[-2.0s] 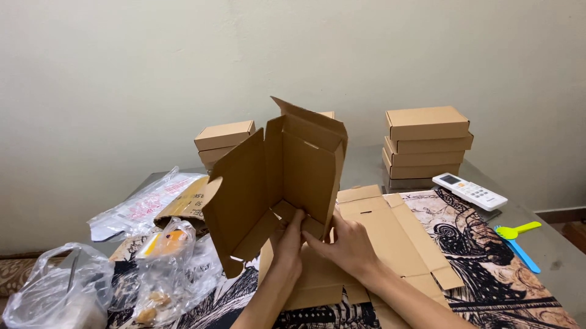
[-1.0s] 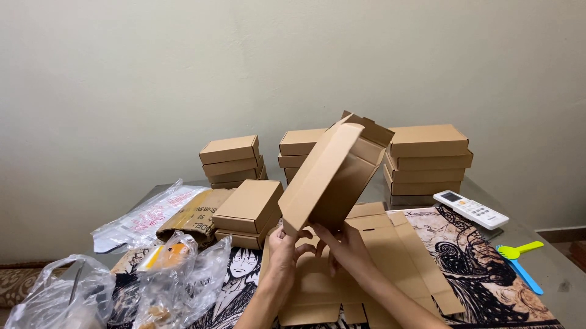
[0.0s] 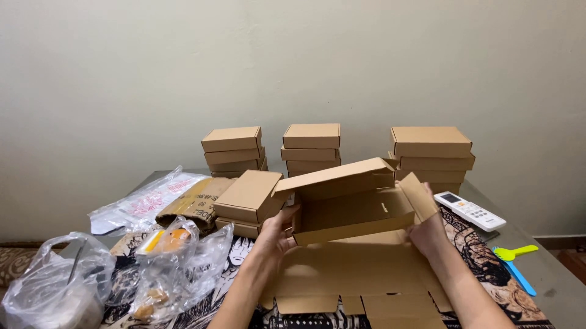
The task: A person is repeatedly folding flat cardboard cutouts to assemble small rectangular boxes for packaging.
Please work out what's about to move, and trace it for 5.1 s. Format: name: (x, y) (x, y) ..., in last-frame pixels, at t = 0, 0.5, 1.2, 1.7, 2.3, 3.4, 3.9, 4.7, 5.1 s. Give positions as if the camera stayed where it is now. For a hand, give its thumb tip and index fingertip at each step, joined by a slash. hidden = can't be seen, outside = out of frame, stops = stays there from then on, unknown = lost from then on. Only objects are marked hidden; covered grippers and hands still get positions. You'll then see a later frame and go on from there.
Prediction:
brown cardboard mailer box: (348, 206) (349, 222) (345, 193) (335, 186) (337, 179) (335, 176) (349, 173) (327, 199) (331, 199)
left hand: (299, 206)/(301, 208) (302, 206)/(305, 211) (288, 194)/(288, 188) (320, 214)/(302, 185) (314, 214)/(321, 199) (321, 214)/(318, 216) (328, 217)/(312, 196) (359, 269)/(345, 231) (358, 269)/(338, 237)
right hand: (433, 183)/(398, 191) (401, 205)/(389, 210) (383, 189)/(373, 192) (364, 196)/(368, 175) (366, 194)/(362, 195) (354, 204)/(354, 201) (360, 205)/(363, 204) (340, 217)/(341, 218) (332, 226)/(328, 230)

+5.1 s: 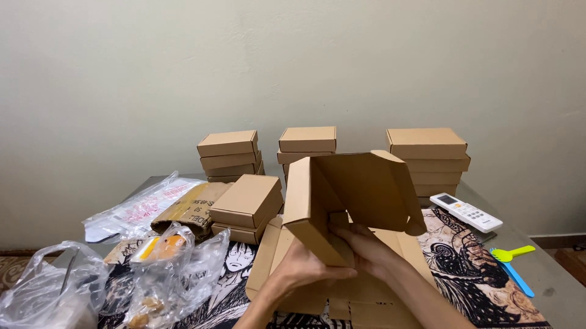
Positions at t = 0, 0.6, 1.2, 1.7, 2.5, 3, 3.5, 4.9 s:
brown cardboard mailer box: (328, 203) (343, 206) (365, 199) (358, 197) (341, 190) (335, 186) (320, 193) (353, 210)
left hand: (355, 273)/(336, 241) (346, 271)/(337, 229) (345, 251)/(348, 233) (345, 251)/(336, 236) (341, 246)/(332, 238) (339, 244)/(333, 238) (339, 232)/(337, 238) (305, 213)/(300, 202)
right hand: (329, 230)/(326, 234) (334, 233)/(334, 227) (351, 217)/(357, 212) (342, 212)/(351, 214) (352, 195)/(347, 193) (356, 201)/(349, 203) (362, 204)/(361, 201) (386, 195)/(380, 204)

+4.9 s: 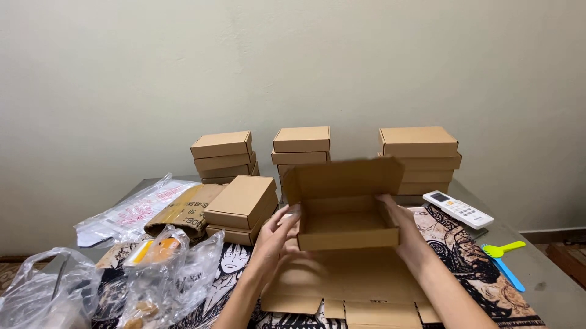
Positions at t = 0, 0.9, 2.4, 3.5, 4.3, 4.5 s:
brown cardboard mailer box: (346, 210) (340, 203) (317, 222) (310, 231) stops
left hand: (298, 214)/(293, 203) (320, 231)/(288, 192) (303, 217)/(276, 204) (288, 207)/(266, 195) (288, 207)/(272, 201) (287, 206)/(274, 203)
right hand: (378, 195)/(373, 203) (389, 192)/(386, 206) (356, 192)/(356, 186) (352, 201)/(349, 196) (351, 200)/(349, 195) (350, 206)/(347, 198)

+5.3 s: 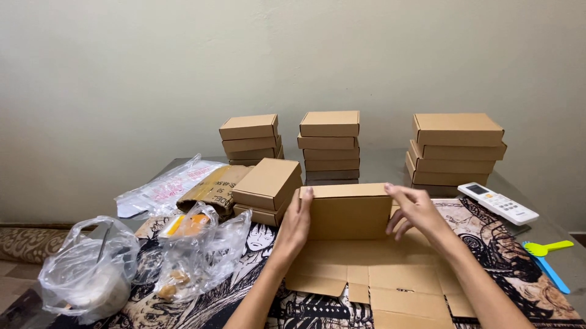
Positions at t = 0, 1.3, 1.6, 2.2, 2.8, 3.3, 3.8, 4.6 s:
brown cardboard mailer box: (346, 212) (263, 173) stops
left hand: (309, 184)/(297, 189) (279, 190)/(243, 173) (276, 190)/(237, 170) (273, 189)/(245, 169) (357, 242)/(341, 214) (356, 241)/(341, 215) (357, 240)/(340, 214) (340, 265)/(330, 230)
right hand: (384, 184)/(380, 186) (387, 187)/(378, 184) (377, 207)/(374, 205) (378, 219)/(373, 217) (390, 222)/(394, 205) (394, 220)/(395, 204) (394, 218)/(394, 202) (409, 238)/(382, 222)

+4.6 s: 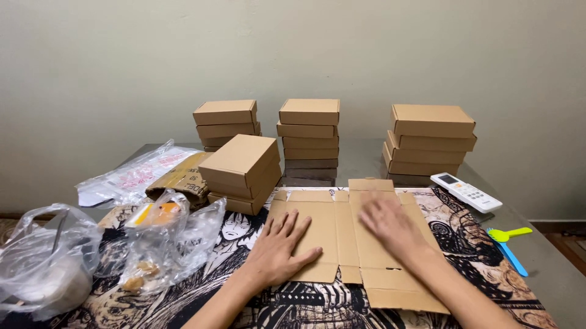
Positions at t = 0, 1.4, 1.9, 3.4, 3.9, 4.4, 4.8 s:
flat cardboard cutout: (346, 233) (346, 233) (346, 233) (346, 236) (361, 292) (359, 312) (359, 186)
left hand: (321, 250)/(311, 216) (318, 252)/(300, 214) (320, 253)/(301, 214) (320, 254)/(300, 215) (279, 323)/(295, 282) (241, 292)/(251, 274) (290, 153)/(271, 133)
right hand: (386, 223)/(362, 209) (301, 206)/(290, 193) (359, 205)/(360, 185) (387, 269)/(379, 236) outside outside (426, 152)/(448, 130)

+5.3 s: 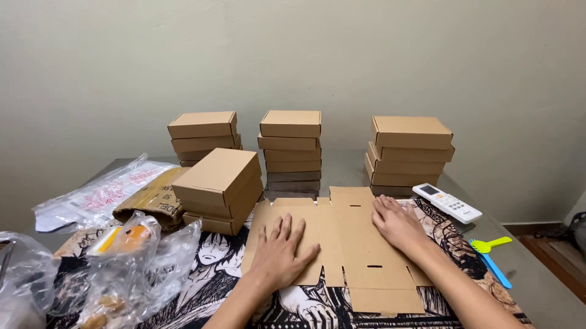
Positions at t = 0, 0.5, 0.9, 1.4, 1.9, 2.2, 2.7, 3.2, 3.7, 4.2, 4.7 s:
left hand: (317, 245)/(303, 218) (328, 232)/(302, 218) (402, 300)/(386, 252) (402, 311)/(387, 263) (365, 232)/(362, 229) (346, 220)/(334, 203) (303, 215)/(293, 201) stops
right hand: (373, 213)/(374, 199) (352, 203)/(357, 190) (353, 204)/(358, 191) (355, 224)/(359, 204) (365, 222)/(369, 205) (366, 222)/(370, 209) stops

